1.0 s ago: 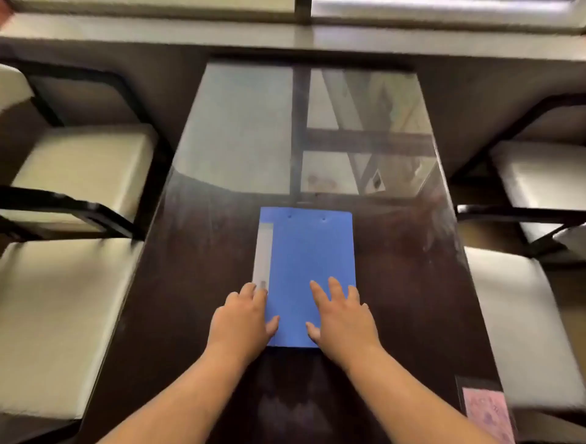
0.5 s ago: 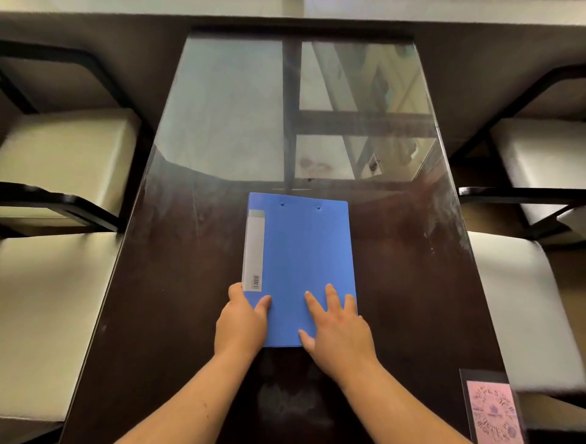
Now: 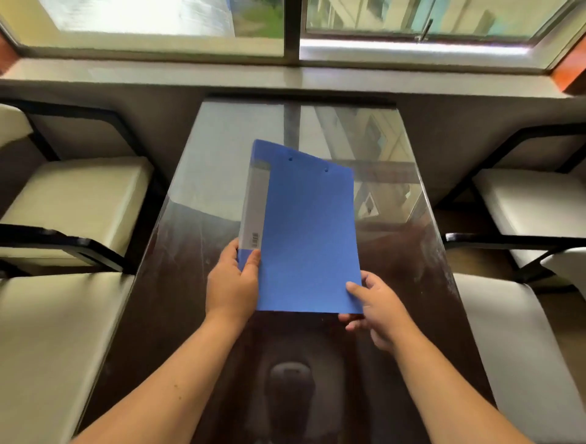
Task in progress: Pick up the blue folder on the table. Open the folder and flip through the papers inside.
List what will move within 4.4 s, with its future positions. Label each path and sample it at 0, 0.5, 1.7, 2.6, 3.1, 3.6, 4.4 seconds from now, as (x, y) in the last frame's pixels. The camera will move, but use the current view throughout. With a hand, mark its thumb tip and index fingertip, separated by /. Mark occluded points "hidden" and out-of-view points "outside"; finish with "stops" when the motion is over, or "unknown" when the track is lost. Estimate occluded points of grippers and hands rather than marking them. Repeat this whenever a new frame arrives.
blue folder: (300, 233) (308, 160) (233, 137) (248, 128) (248, 130) (246, 131) (246, 124)
orange-banded menu sheet: hidden hidden (321, 141) (327, 132) (333, 112) (213, 91) (210, 67)
orange-banded menu sheet: hidden hidden hidden hidden (351, 219) (351, 219) (327, 80)
left hand: (255, 251)/(248, 239) (300, 264)/(244, 162) (188, 215)/(225, 261) (348, 226)/(303, 190) (279, 185)/(281, 185) (234, 191)/(231, 197) (272, 172)/(271, 178)
right hand: (346, 286)/(343, 281) (373, 219)/(367, 200) (374, 212)/(375, 186) (393, 198)/(380, 178) (399, 198)/(384, 180) (393, 193)/(382, 177) (399, 190)/(383, 173)

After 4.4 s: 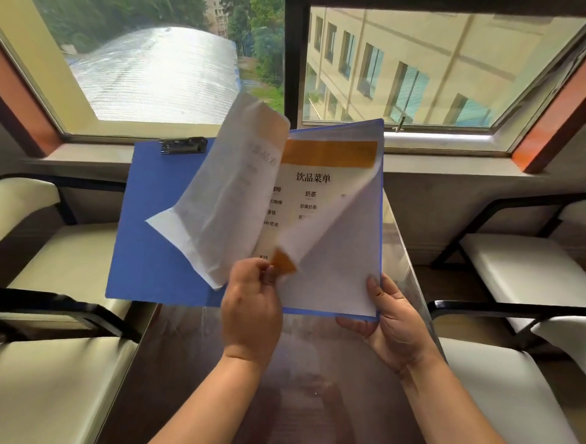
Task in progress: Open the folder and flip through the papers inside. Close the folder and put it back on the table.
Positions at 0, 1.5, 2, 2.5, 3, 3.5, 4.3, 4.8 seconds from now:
blue folder: (249, 222) (265, 217) (270, 211) (258, 215) (313, 218) (305, 221) outside outside
orange-banded menu sheet: (309, 201) (194, 180) hidden hidden hidden hidden hidden hidden
menu sheet with drink photos: (339, 265) (267, 195) (230, 208) (226, 206) hidden hidden hidden hidden
left hand: (268, 266)/(268, 270) (236, 256)/(237, 264) (241, 266)/(222, 294) (218, 271)/(220, 272) (269, 280)/(251, 267) (252, 278)/(247, 263) outside outside
right hand: (371, 279)/(358, 265) (379, 274)/(365, 259) (382, 267)/(369, 253) (377, 270)/(364, 254) (365, 277)/(357, 256) (357, 269)/(349, 254) outside outside

